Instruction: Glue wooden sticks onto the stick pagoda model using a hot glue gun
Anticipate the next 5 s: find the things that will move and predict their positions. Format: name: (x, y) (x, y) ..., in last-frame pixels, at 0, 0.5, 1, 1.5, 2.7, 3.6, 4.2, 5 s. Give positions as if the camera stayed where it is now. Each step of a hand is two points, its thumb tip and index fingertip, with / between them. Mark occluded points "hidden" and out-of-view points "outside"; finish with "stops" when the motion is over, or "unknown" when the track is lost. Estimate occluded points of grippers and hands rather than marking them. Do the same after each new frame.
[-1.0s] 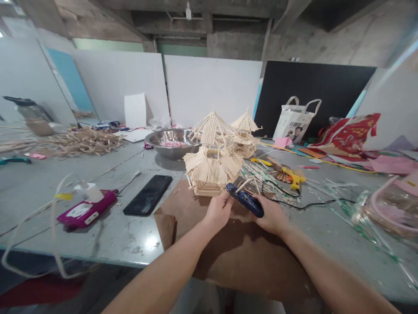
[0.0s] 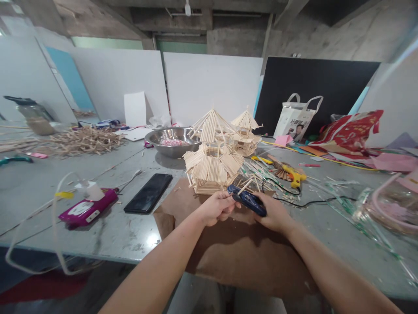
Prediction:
left hand: (238, 198)/(237, 207) (239, 193)/(240, 196) (239, 194)/(240, 202) (238, 201)/(236, 209) (238, 194)/(235, 204) (237, 201)/(233, 208) (235, 193)/(237, 200) (237, 202)/(233, 209)

